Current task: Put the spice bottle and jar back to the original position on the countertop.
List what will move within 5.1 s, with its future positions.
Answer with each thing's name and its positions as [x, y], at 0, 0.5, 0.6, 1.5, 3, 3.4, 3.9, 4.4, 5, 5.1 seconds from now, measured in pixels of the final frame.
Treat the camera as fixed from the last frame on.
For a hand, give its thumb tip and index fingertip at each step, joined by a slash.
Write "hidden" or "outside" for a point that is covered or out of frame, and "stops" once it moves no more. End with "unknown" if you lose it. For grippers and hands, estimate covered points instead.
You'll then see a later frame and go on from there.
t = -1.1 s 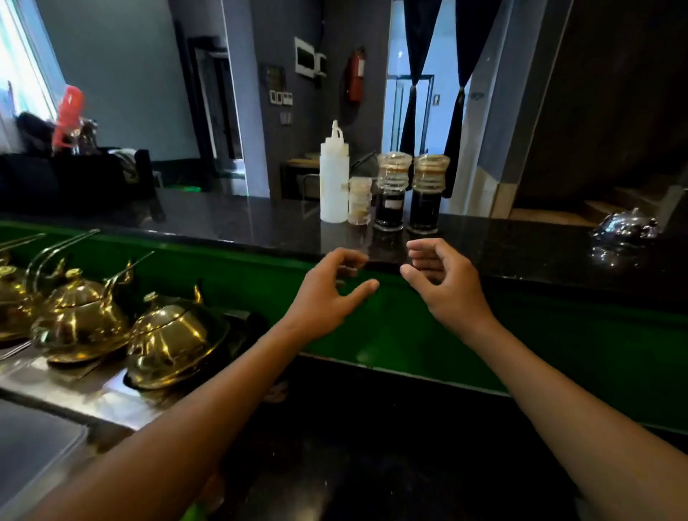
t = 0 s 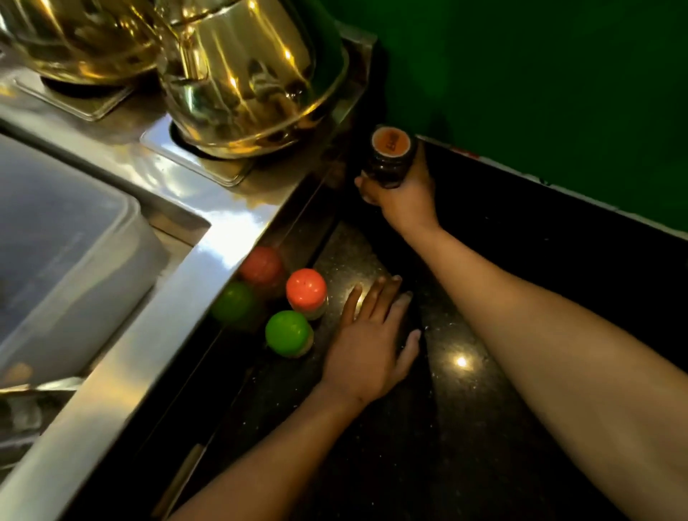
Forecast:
glass jar with orange-labeled black lid: [388, 159] [524, 291] [570, 314] hidden outside stops
green-capped spice shaker: [290, 335] [290, 335] [290, 335] [290, 335] [290, 335] [290, 335] [296, 330] [448, 409] [492, 427] [512, 397]
red-capped spice shaker: [307, 293] [307, 293] [307, 293] [307, 293] [307, 293] [307, 293] [358, 326] [509, 429] [527, 412] [548, 378]
left hand: [416, 329]/[408, 291] [420, 332]/[413, 291] [437, 321]/[433, 278] outside [325, 401]/[306, 366] [303, 383]/[259, 362] [327, 347]/[276, 320] [454, 433]/[448, 383] [492, 459]/[496, 410] [518, 439]/[518, 378]
right hand: [356, 183]/[393, 147] [481, 314]/[528, 269] [521, 342]/[578, 292] unknown

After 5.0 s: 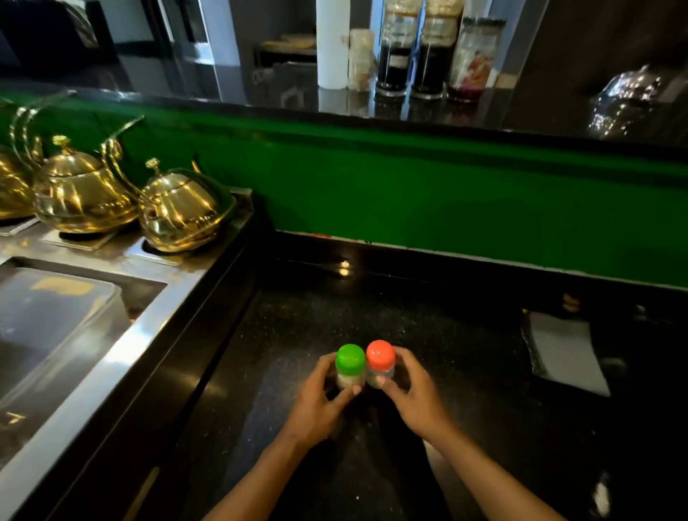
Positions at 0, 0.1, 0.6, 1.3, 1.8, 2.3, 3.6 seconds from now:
green-capped spice shaker: [350, 366] [345, 335] [291, 96] [247, 61] [259, 62] [268, 62] [278, 61]
red-capped spice shaker: [381, 363] [376, 332] [334, 97] [296, 70] [304, 64] stops
left hand: [357, 387]/[350, 355] [354, 357]/[346, 325] [302, 122]/[288, 87] [255, 74]/[242, 55] [266, 73]/[254, 59] [275, 74]/[263, 59] [282, 74]/[272, 57]
right hand: [376, 379]/[380, 353] [372, 351]/[377, 324] [319, 116]/[337, 81] [282, 85]/[300, 74] [295, 77]/[317, 68] [306, 74]/[317, 70] [305, 72]/[317, 70]

